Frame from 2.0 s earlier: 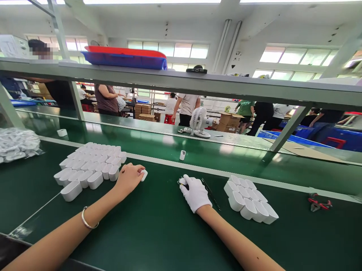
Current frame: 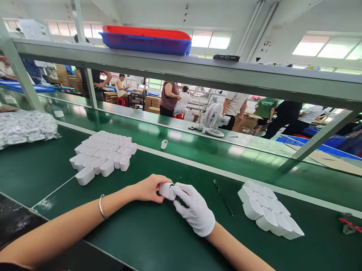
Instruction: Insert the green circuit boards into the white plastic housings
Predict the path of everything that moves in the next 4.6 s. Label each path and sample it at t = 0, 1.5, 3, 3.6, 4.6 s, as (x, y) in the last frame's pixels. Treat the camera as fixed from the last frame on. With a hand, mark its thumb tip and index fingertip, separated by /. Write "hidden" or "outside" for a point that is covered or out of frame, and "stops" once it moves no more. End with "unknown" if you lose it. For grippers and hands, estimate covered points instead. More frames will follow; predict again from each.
left hand: (161, 197)/(173, 187) (160, 201)/(172, 191) (160, 199)/(172, 188) (160, 200)/(169, 189) (168, 200)/(174, 184)

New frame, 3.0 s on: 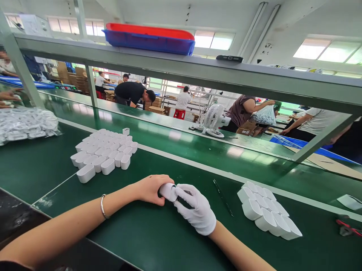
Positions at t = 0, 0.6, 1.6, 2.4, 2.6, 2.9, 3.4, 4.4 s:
white plastic housing: (166, 190) (165, 192) (167, 190) (170, 189) (169, 189) (169, 184) (169, 188) (178, 193)
left hand: (161, 198)/(173, 187) (160, 199)/(170, 188) (169, 199)/(175, 184) (173, 197)/(178, 182) (171, 195)/(178, 182) (166, 188)/(176, 177) (168, 190)/(177, 180) (175, 205)/(183, 181)
right hand: (177, 198)/(173, 190) (177, 198)/(174, 190) (178, 197)/(177, 187) (178, 199)/(179, 177) (177, 199)/(179, 182) (181, 198)/(183, 184) (179, 196)/(181, 182) (179, 196)/(177, 191)

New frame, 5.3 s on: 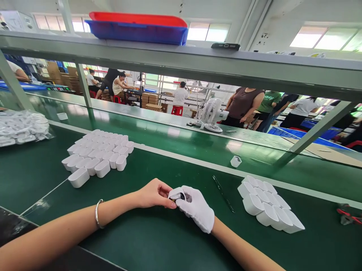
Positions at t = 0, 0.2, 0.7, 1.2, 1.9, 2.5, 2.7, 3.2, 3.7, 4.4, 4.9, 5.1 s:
white plastic housing: (176, 195) (176, 192) (170, 189) (169, 188) (171, 190) stops
green circuit board with white disc: (178, 196) (178, 193) (170, 186) stops
black tweezers: (223, 193) (223, 193) (214, 180) (185, 184) (185, 185) (187, 185) (186, 185) (186, 186) (185, 185) (183, 185) (185, 181) (186, 182)
left hand: (176, 210)/(177, 204) (177, 205)/(181, 196) (171, 196)/(167, 191) (171, 197)/(170, 190) stops
right hand: (174, 201)/(171, 199) (172, 193)/(173, 196) (218, 183)/(218, 185) (188, 184)/(179, 182) (187, 183)/(178, 183) (187, 185)/(178, 182) (186, 185)/(178, 183) (186, 183)/(178, 183) (184, 183)/(177, 183) (185, 183)/(176, 182) (192, 183)/(187, 182) (190, 184)/(186, 182)

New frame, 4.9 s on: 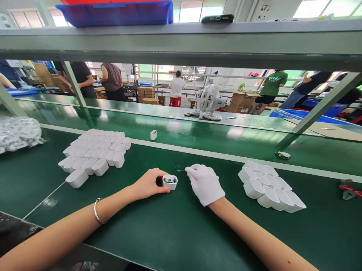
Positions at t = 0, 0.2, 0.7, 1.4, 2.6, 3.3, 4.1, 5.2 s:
white plastic housing: (170, 181) (170, 182) (169, 182) (175, 181) (195, 136) stops
black tweezers: (184, 172) (185, 173) (199, 167) stops
white plastic housing: (119, 160) (119, 160) (119, 160) (119, 160) (156, 165) (157, 170) (166, 155) (157, 169)
green circuit board with white disc: (283, 155) (283, 155) (283, 155) (283, 155) hidden (175, 149) (172, 160) (170, 164)
left hand: (170, 190)/(171, 180) (170, 190)/(171, 180) (171, 190)/(171, 182) (174, 180)/(174, 172) (157, 168)/(154, 169) (152, 175)/(163, 163) (151, 175)/(155, 159) (153, 180)/(159, 156)
right hand: (191, 173)/(187, 173) (190, 174)/(186, 173) (172, 185)/(165, 179) (177, 174)/(172, 177) unknown

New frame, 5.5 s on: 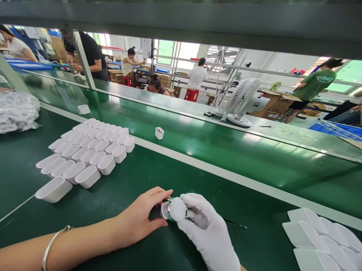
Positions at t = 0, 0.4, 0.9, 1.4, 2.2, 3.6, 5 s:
black tweezers: (232, 222) (232, 222) (232, 222) (232, 222) (232, 222) (193, 207) (193, 205)
white plastic housing: (166, 211) (164, 211) (164, 213) (171, 235) (166, 207) (170, 212) (170, 213)
green circuit board with white disc: (178, 209) (180, 217) (174, 218) (182, 232) (164, 206) (169, 210) (169, 210)
left hand: (163, 221)/(175, 192) (163, 223)/(174, 201) (158, 213)/(174, 200) (168, 228)/(183, 216) (162, 213)/(171, 191) (169, 220)/(179, 209) (169, 220)/(178, 205)
right hand: (179, 219)/(183, 200) (182, 222)/(185, 208) (179, 222)/(174, 212) (162, 244)/(167, 223) (213, 213)/(211, 205) (198, 205)/(183, 204) (206, 208)/(194, 210)

